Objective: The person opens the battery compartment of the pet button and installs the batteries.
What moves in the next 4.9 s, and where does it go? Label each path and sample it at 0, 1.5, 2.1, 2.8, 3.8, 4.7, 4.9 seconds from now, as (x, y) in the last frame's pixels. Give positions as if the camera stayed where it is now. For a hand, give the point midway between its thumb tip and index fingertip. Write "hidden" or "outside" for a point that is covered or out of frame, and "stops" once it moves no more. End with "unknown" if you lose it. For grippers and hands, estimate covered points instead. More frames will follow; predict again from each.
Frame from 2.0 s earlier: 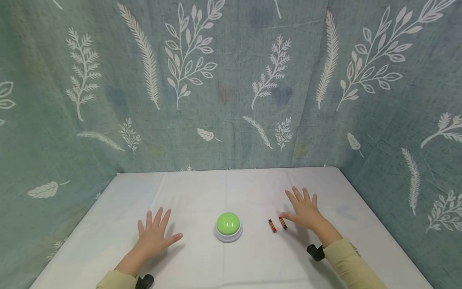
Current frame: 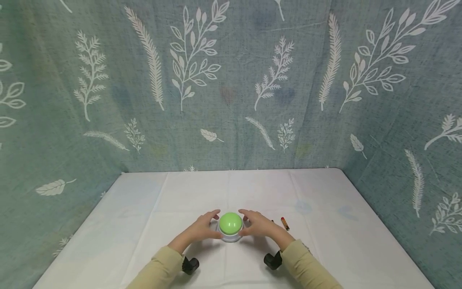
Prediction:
green and white pet button: (230, 226) (230, 227) (231, 223) (232, 215) stops
left hand: (214, 222) (215, 226) (217, 221) (216, 210) (215, 210) (210, 209) (211, 209)
right hand: (230, 221) (228, 226) (229, 222) (230, 214) (231, 205) stops

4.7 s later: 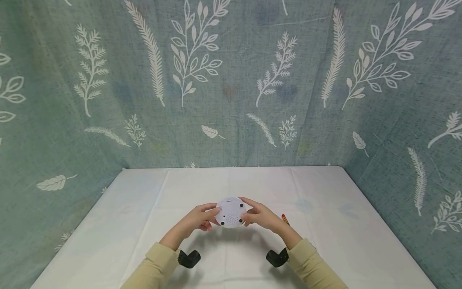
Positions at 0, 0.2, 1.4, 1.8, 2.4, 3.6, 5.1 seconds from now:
left hand: (211, 206) (212, 206) (216, 210) (218, 213) (219, 215) stops

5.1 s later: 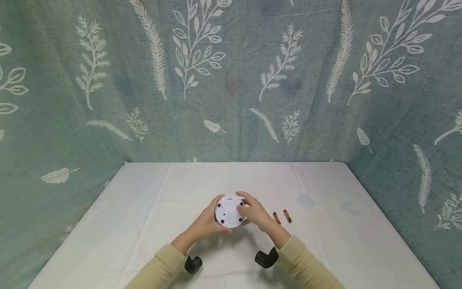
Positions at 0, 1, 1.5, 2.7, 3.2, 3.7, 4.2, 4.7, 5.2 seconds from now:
green and white pet button: (230, 212) (233, 219) stops
white battery cover: (230, 204) (232, 211) (233, 213) (234, 214) (233, 214) (233, 214) (232, 215) (232, 216) (251, 200)
right hand: (227, 200) (226, 206) (225, 208) (227, 207) (228, 209) (229, 212) (228, 213) (229, 212) (248, 196)

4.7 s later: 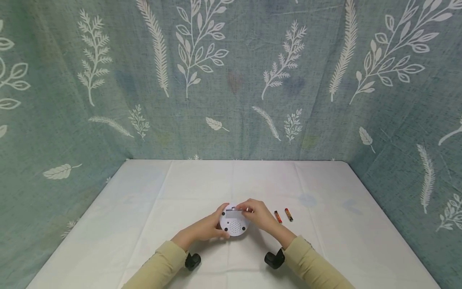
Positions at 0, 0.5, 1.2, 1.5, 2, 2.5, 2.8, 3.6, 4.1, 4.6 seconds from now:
white battery cover: (234, 214) (252, 198) (299, 205) (302, 209) (303, 214) stops
right hand: (231, 210) (249, 194) (295, 203) (298, 207) (299, 212) (299, 212) (296, 206) (274, 209) (266, 214) (264, 212)

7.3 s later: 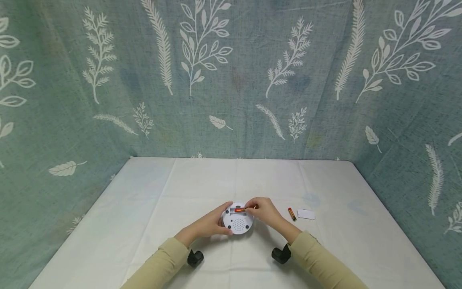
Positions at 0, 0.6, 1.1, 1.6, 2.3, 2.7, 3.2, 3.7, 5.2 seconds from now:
right hand: (237, 209) (235, 210) (235, 205) (237, 208) (236, 208) (236, 209) (236, 210) (236, 210) (268, 199)

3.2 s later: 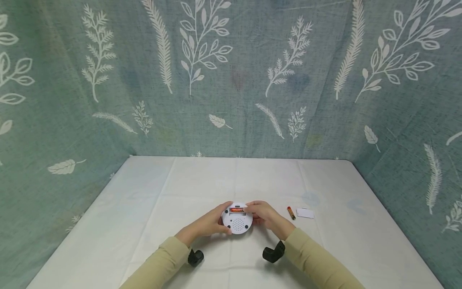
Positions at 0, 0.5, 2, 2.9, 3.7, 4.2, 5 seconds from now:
orange and black battery: (291, 213) (291, 213) (291, 213) (291, 212) (289, 209) (287, 207) (282, 207)
right hand: (235, 209) (235, 209) (267, 198) (282, 211) (278, 210) (276, 208) (270, 207)

